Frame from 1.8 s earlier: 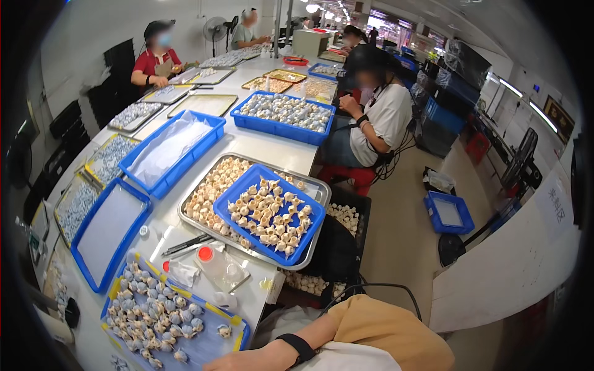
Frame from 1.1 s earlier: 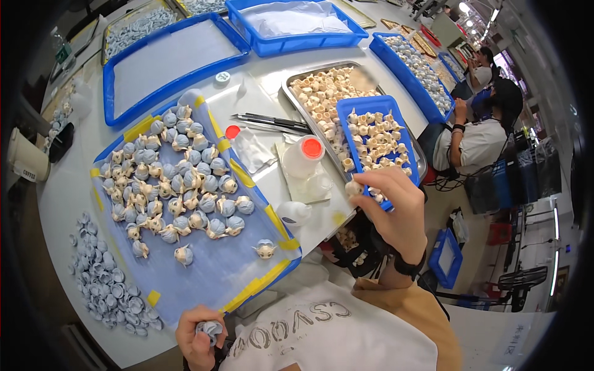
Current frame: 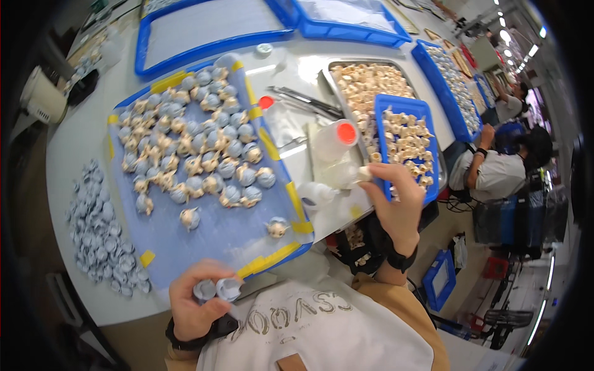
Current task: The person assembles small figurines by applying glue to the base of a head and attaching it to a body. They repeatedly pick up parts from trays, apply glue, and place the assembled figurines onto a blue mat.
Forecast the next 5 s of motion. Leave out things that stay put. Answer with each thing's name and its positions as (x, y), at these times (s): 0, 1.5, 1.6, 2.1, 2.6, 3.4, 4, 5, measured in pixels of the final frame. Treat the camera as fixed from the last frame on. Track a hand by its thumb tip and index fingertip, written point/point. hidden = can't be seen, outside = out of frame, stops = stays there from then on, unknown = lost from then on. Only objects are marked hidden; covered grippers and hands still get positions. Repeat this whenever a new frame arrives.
cream figurine head: (365, 173) (207, 220) stops
cream figurine head: hidden hidden (423, 182) (435, 175) (372, 181) (361, 172) (271, 283) (199, 241)
light blue hair cap: (228, 289) (204, 221) stops
light blue hair cap: (205, 290) (171, 294) (186, 299) (201, 297) (215, 294) (201, 289) (261, 284) (233, 245)
light blue hair cap: hidden (184, 308) (198, 314) hidden hidden hidden (223, 292) (179, 285)
left hand: (229, 304)/(226, 272) (165, 287)/(189, 294) (185, 298)/(203, 295) (211, 293)/(231, 276) (211, 304)/(221, 275) (189, 299)/(204, 264) (259, 297)/(258, 270) (155, 291)/(172, 281)
right hand: (368, 184)/(377, 170) (452, 185)/(455, 172) (430, 193)/(432, 178) (432, 183)/(438, 177) (372, 190)/(380, 175) (362, 179)/(371, 166) (274, 297)/(268, 276) (386, 206)/(386, 194)

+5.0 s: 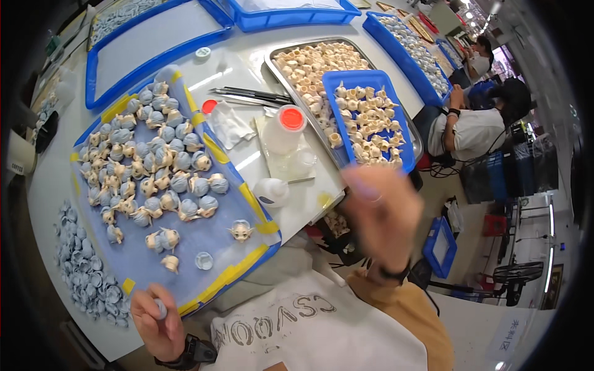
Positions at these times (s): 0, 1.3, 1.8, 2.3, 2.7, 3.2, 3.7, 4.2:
cream figurine head: hidden hidden hidden hidden hidden (232, 309) (326, 153) (314, 157)
light blue hair cap: (159, 309) (187, 314) (146, 309) (207, 329) (207, 325) (208, 319) (209, 314) (206, 313)
left hand: (137, 318)/(153, 306) (181, 326)/(184, 300) (133, 325)/(136, 296) (202, 337)/(211, 317) (229, 330)/(233, 305) (233, 330)/(235, 306) (199, 321)/(207, 300) (199, 321)/(204, 297)

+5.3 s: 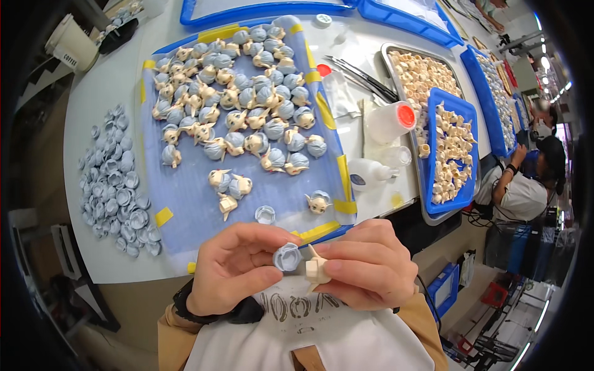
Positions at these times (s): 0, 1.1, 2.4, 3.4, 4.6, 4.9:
cream figurine head: (227, 205) (227, 205) (227, 205) (248, 277) (443, 182) (414, 157)
cream figurine head: (316, 269) (295, 212) hidden (291, 183) stops
light blue hair cap: (265, 215) (265, 215) (196, 262) (252, 276) (249, 271) (241, 267)
light blue hair cap: (288, 257) (292, 211) hidden (289, 187) stops
left hand: (279, 275)/(276, 234) (216, 278)/(181, 218) (182, 278)/(181, 238) (241, 299)/(219, 244) (259, 288)/(253, 250) (249, 285)/(244, 250)
right hand: (314, 279)/(326, 262) (296, 221)/(294, 188) (259, 246)/(239, 208) (243, 299)/(237, 259) (441, 190)/(455, 170) (414, 162)/(419, 153)

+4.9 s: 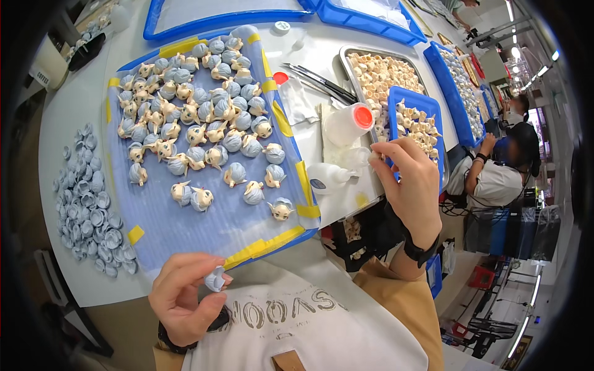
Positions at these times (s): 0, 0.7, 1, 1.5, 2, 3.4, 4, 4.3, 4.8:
white glue squeeze bottle: (329, 178) (329, 178) (329, 178) (329, 178) (329, 178) (329, 178) (329, 180) (384, 190) (395, 192)
cream figurine head: (376, 157) (370, 161) (313, 279) (244, 273) (241, 275) (207, 228) stops
light blue hair cap: (215, 279) (223, 275) (237, 268) (235, 276) (235, 277) (207, 224) stops
bunch of light blue hair caps: hidden hidden hidden hidden hidden (108, 267) (108, 278) (109, 281) (105, 275)
left hand: (222, 296)/(213, 262) (227, 298)/(214, 260) (238, 290)/(225, 250) (232, 288)/(220, 237) (205, 304)/(184, 266) (109, 260)/(96, 260) (107, 272)/(97, 263) (107, 272)/(99, 265) (104, 268)/(98, 260)
right hand: (376, 162)/(379, 152) (371, 165)/(380, 155) (300, 304)/(312, 268) (249, 291)/(237, 262) (241, 280)/(232, 255) (412, 201)/(419, 190) (313, 197)/(338, 176) (364, 192)/(381, 183) (389, 197)/(395, 175)

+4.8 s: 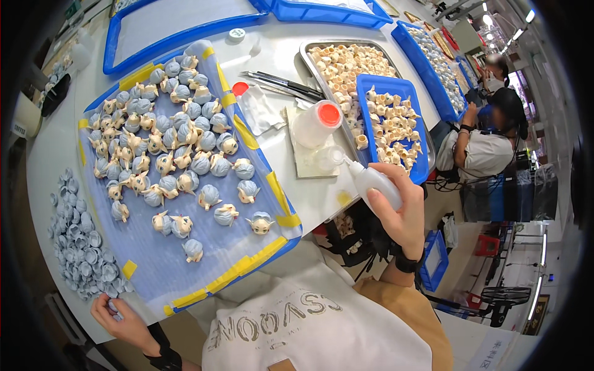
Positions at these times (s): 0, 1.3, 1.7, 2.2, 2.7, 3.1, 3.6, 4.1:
white glue squeeze bottle: (375, 187) (376, 184) (371, 181) (302, 187) (296, 181) stops
cream figurine head: hidden hidden hidden hidden hidden (415, 141) (258, 305) (256, 304)
bunch of light blue hair caps: (112, 309) (118, 320) (118, 320) (128, 361) (137, 348) (150, 331) (224, 307) (227, 311)
left hand: (110, 302)/(103, 295) (109, 310)/(101, 301) (110, 303)/(107, 298) (97, 353)/(113, 358) (80, 306)/(76, 292) (121, 317)/(151, 316) (245, 313)/(254, 291) (259, 313)/(257, 299)
right hand: (370, 192)/(375, 167) (374, 186)/(377, 162) (367, 186)/(373, 155) (295, 196)/(312, 181) (408, 174)/(411, 169) (419, 149)/(417, 140) (270, 315)/(260, 305) (266, 307)/(250, 296)

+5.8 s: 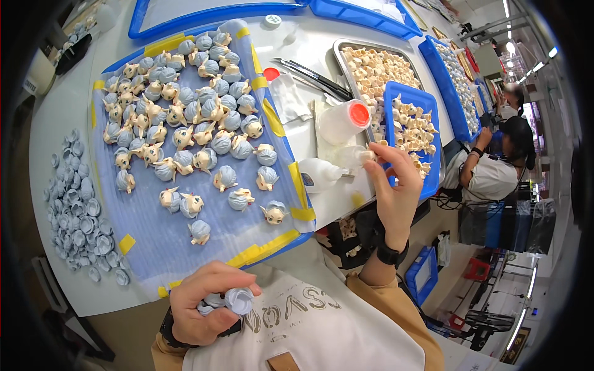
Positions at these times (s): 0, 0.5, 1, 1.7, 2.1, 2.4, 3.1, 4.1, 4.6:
cream figurine head: (368, 157) (369, 154) (375, 157) (375, 156) (369, 158) (374, 198) (258, 286) (251, 285) (238, 220)
light blue hair cap: (239, 301) (237, 303) (242, 289) (246, 288) (246, 284) (251, 280) (249, 285) (242, 281) (238, 219)
bunch of light blue hair caps: (212, 303) (207, 303) (211, 295) (213, 295) (213, 292) (214, 290) (213, 297) (214, 293) (176, 284)
left hand: (232, 317)/(243, 274) (225, 315)/(239, 279) (242, 309)/(243, 270) (246, 307)/(246, 270) (245, 301)/(236, 267) (250, 299)/(241, 264) (255, 300)/(226, 257) (237, 283)/(231, 246) (164, 278)/(160, 245)
right hand: (366, 162)/(374, 146) (369, 159)/(375, 142) (375, 163)/(383, 153) (374, 163)/(383, 149) (371, 163)/(379, 150) (369, 200)/(378, 185) (268, 302)/(260, 273) (252, 288)/(240, 257) (283, 278)/(283, 237)

